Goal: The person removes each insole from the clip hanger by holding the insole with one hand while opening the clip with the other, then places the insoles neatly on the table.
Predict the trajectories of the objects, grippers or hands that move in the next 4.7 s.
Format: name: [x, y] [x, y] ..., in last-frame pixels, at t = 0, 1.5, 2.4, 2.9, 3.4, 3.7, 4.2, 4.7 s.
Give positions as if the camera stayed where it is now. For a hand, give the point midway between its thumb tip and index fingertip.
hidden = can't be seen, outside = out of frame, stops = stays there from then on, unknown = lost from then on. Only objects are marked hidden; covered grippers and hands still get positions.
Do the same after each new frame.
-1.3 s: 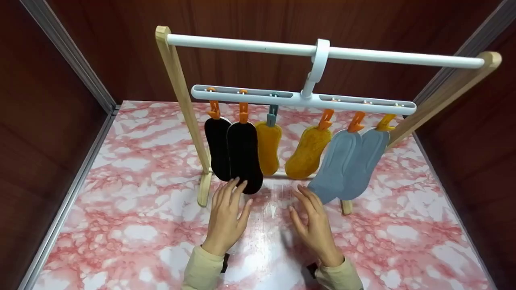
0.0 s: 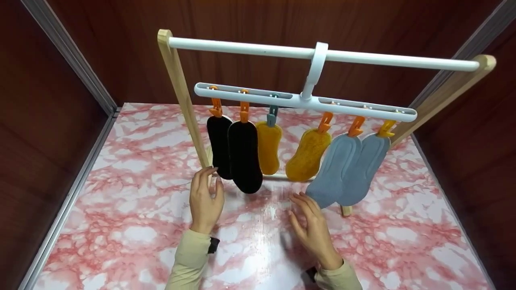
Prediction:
black insole: [219, 147] [219, 147] [225, 136] [226, 136] [224, 142] [221, 146] [218, 153] [218, 159]
left hand: [222, 171] [221, 147] [225, 138] [228, 138] [230, 142] [228, 147] [226, 154] [223, 159]
right hand: [295, 203] [292, 207] [292, 212] [292, 213] [291, 214] [291, 214] [290, 214] [286, 210]

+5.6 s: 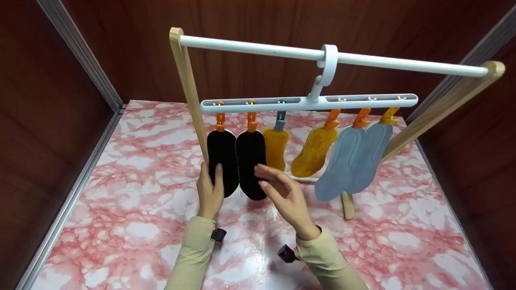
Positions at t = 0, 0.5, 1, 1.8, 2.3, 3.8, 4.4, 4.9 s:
black insole: [223, 163] [222, 164] [220, 166] [221, 169] [222, 170] [221, 180] [220, 191] [222, 200]
left hand: [222, 161] [222, 164] [220, 165] [221, 168] [221, 169] [221, 180] [220, 189] [221, 196]
right hand: [263, 173] [249, 155] [238, 141] [227, 122] [221, 119] [222, 117] [222, 120] [227, 125]

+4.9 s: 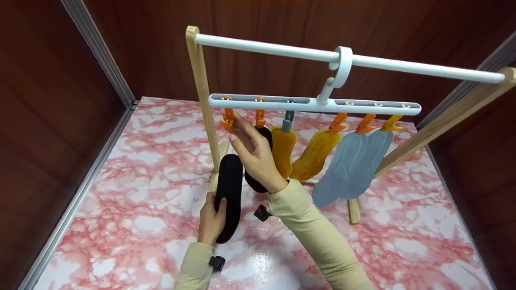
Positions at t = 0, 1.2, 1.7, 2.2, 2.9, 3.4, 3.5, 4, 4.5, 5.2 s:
black insole: [229, 198] [228, 213] stops
black insole: [256, 161] [256, 161] [256, 161] [256, 161] [256, 161] [256, 161] [256, 161] [256, 161] [256, 161] [255, 145]
left hand: [227, 194] [228, 205] [228, 206] [229, 207] [230, 206] [237, 183] [239, 178] [245, 164] [252, 153] [251, 154]
right hand: [237, 124] [238, 126] [241, 127] [247, 131] [259, 132] [266, 134] [267, 136] [272, 137] [272, 131] [263, 124]

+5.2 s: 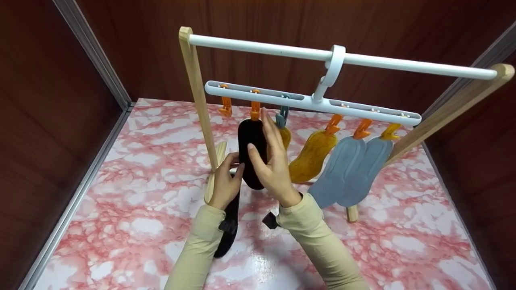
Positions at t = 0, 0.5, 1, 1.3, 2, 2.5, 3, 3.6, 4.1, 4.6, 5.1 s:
black insole: [251, 155] [251, 156] [250, 155] [249, 155] [248, 160] [248, 163] [243, 168] [239, 169] [234, 170] [232, 175] [227, 191]
left hand: [248, 156] [248, 158] [246, 159] [246, 160] [246, 161] [245, 165] [238, 170] [232, 171] [228, 174] [225, 176] [221, 185]
right hand: [260, 127] [262, 115] [259, 107] [257, 105] [260, 104] [260, 105] [257, 107] [257, 109] [258, 123] [260, 133] [259, 139]

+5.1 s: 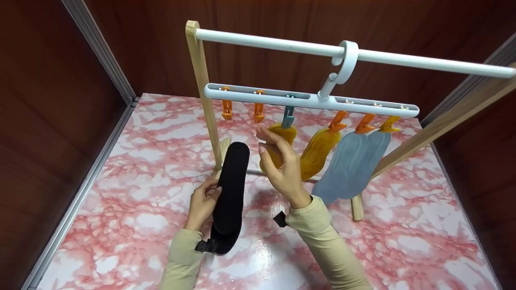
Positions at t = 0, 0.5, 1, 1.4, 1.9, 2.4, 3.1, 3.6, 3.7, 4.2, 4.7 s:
black insole: [232, 188] [231, 202] [231, 208] [231, 211] [230, 213] [231, 213] [235, 216] stops
left hand: [226, 182] [225, 194] [226, 200] [225, 204] [225, 207] [227, 207] [226, 207] [240, 185] [246, 180] [258, 164] [263, 153]
right hand: [265, 137] [270, 141] [272, 144] [273, 146] [276, 150] [278, 152] [281, 152] [284, 152] [284, 151] [288, 150] [288, 150]

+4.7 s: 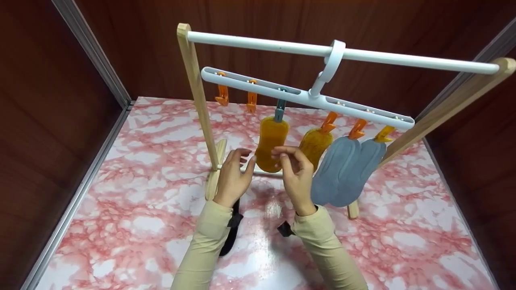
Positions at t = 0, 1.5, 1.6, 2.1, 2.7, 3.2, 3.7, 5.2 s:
yellow insole: [272, 144] [272, 148] [272, 148] [271, 150] [270, 151] [272, 152] [271, 154] [267, 167]
left hand: [258, 153] [269, 148] [269, 148] [268, 149] [266, 148] [270, 149] [270, 148] [267, 162]
right hand: [283, 149] [292, 135] [293, 133] [292, 116] [287, 110] [286, 109] [286, 109] [286, 104]

